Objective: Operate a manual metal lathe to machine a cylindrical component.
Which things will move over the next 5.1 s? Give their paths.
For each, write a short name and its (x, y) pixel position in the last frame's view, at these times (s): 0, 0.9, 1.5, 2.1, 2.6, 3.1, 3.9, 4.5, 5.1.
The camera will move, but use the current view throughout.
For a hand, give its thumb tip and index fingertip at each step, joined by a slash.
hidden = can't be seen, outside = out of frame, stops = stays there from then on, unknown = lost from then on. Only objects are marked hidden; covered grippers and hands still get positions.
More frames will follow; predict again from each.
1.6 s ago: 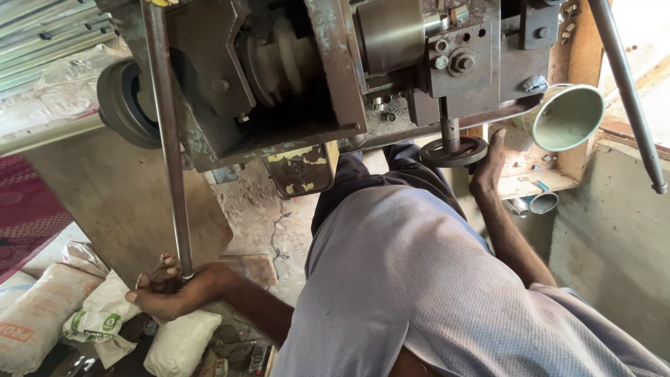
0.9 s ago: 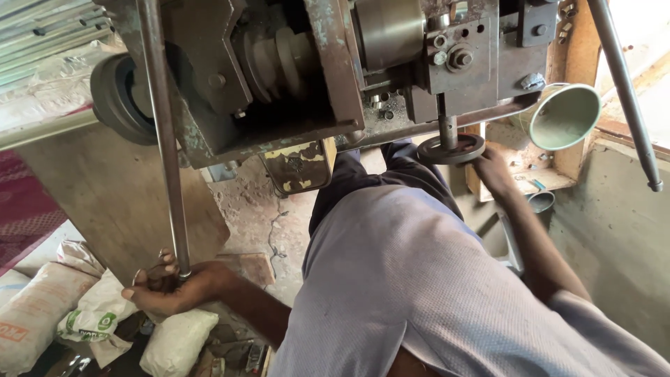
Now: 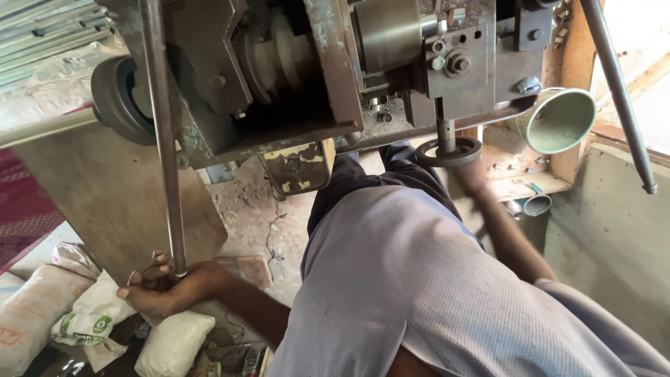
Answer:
long steel lever: (165, 139) (170, 142) (170, 144) (171, 143) (171, 144) (170, 144) (185, 146) (172, 145) (175, 147)
left hand: (125, 300)/(143, 269) (132, 303)/(146, 272) (159, 273)/(129, 294) (121, 297)/(144, 271) (127, 301)/(149, 274) (123, 301)/(145, 272) (183, 260)/(151, 296) (129, 300)/(152, 274) (126, 302)/(153, 277)
right hand: (449, 154)/(444, 151) (505, 136)/(461, 145) (465, 179)/(449, 181) (450, 174)/(442, 178) (495, 146)/(464, 152) (501, 136)/(460, 148) (424, 164)/(427, 163) (444, 159)/(443, 156) (507, 139)/(466, 150)

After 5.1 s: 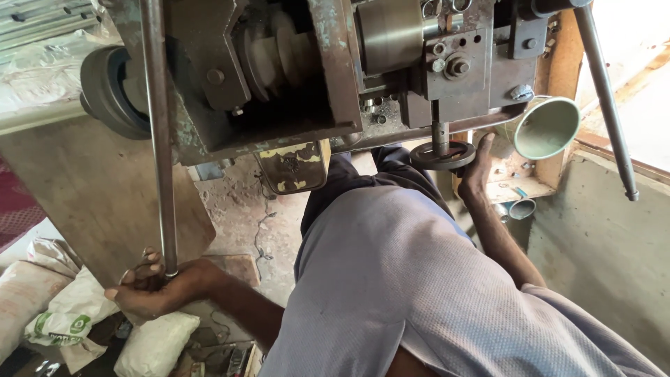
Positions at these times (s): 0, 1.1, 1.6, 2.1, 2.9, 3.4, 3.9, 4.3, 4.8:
left hand: (107, 299)/(137, 274) (169, 261)/(136, 299) (112, 300)/(139, 272) (110, 300)/(141, 279) (133, 285)/(130, 272) (165, 265)/(127, 301) (106, 298)/(140, 273) stops
right hand: (495, 139)/(455, 149) (413, 160)/(423, 165) (459, 162)/(450, 155) (492, 143)/(456, 148) (407, 163)/(409, 167) (421, 163)/(412, 158) (444, 157)/(441, 150) (485, 141)/(455, 150) (492, 136)/(453, 146)

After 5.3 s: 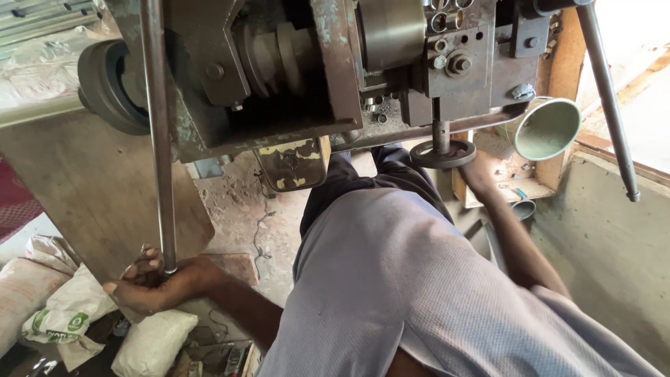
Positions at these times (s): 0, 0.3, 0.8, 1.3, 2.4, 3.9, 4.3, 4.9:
long steel lever: (161, 137) (169, 137) (164, 135) (165, 135) (167, 138) (165, 134) (163, 135) (176, 136)
left hand: (109, 293)/(144, 275) (158, 253)/(126, 293) (114, 296)/(144, 271) (114, 298)/(147, 273) (148, 261)/(123, 279) (126, 279)/(141, 264) (129, 273)/(134, 263) (169, 260)/(141, 277)
right hand: (452, 155)/(444, 153) (412, 171)/(414, 169) (457, 171)/(446, 163) (492, 143)/(459, 151) (455, 176)/(438, 182) (500, 140)/(459, 150) (426, 157)/(423, 169) (425, 160)/(420, 161)

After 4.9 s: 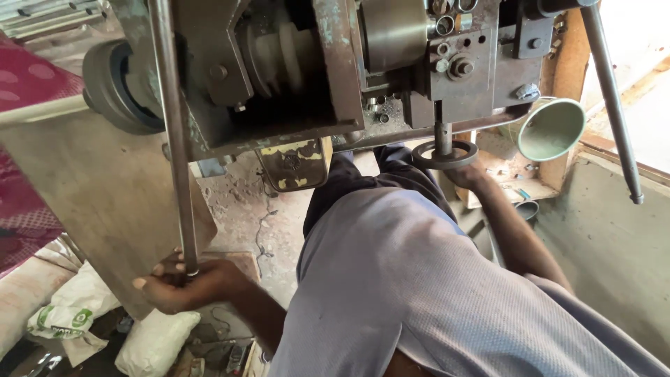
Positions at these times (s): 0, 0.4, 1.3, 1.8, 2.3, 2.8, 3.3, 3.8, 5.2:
long steel lever: (176, 137) (163, 134) (163, 135) (161, 134) (173, 138) (162, 135) stops
left hand: (170, 260)/(142, 278) (137, 249)/(145, 262) (124, 279)/(143, 264) (134, 270)/(138, 259) (171, 261)/(139, 288) (113, 283)/(145, 269) (125, 270)/(142, 262) (140, 261)/(141, 265) (125, 275)/(144, 262)
right hand: (426, 159)/(421, 160) (454, 165)/(445, 162) (500, 137)/(460, 147) (416, 159)/(413, 161) (431, 157)/(422, 153) (441, 159)/(435, 151) (500, 140)/(461, 147) (476, 149)/(453, 168) (441, 165)/(430, 173)

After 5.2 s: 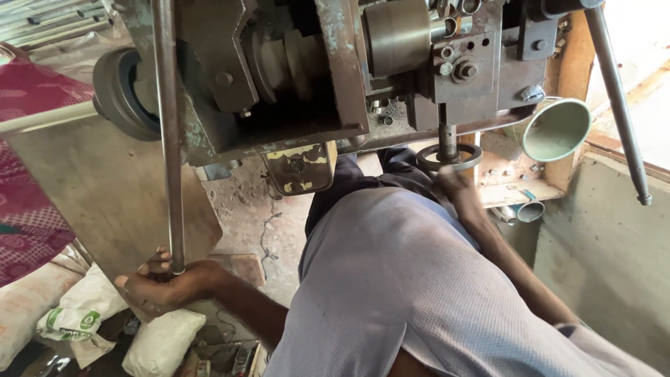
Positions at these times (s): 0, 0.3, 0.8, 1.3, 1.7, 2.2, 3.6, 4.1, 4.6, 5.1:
left hand: (133, 276)/(152, 264) (129, 282)/(152, 266) (129, 288)/(153, 268) (159, 257)/(133, 280) (116, 289)/(150, 275) (135, 288)/(151, 270) (159, 268)/(137, 280) (116, 287)/(151, 272) (135, 274)/(147, 271) (114, 286)/(148, 272)
right hand: (445, 168)/(434, 177) (505, 145)/(465, 153) (474, 156)/(453, 173) (435, 184)/(429, 185) (418, 168)/(419, 169) (424, 177)/(423, 185) (430, 177)/(424, 180) (438, 182)/(430, 181) (477, 158)/(451, 169) (500, 145)/(459, 154)

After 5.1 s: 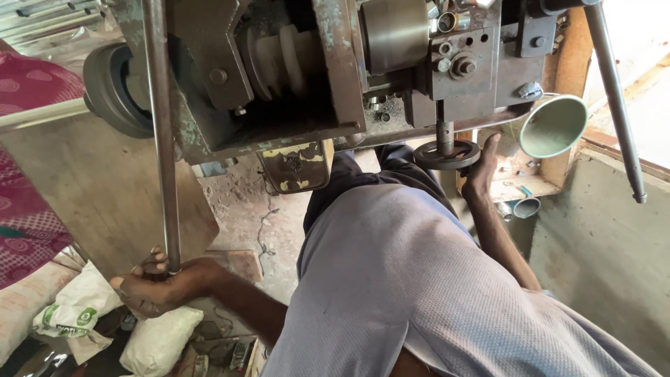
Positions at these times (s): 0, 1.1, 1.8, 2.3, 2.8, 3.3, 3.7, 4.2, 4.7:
left hand: (111, 284)/(145, 270) (126, 287)/(143, 267) (115, 287)/(150, 270) (111, 284)/(142, 271) (115, 284)/(145, 268) (103, 286)/(137, 271) (107, 285)/(146, 275) (110, 283)/(143, 266) (113, 285)/(145, 270)
right hand: (502, 139)/(459, 148) (411, 172)/(411, 177) (498, 141)/(463, 144) (507, 138)/(462, 147) (467, 165)/(454, 170) (418, 158)/(420, 165) (425, 160)/(426, 156) (504, 139)/(463, 143) (469, 151)/(449, 164)

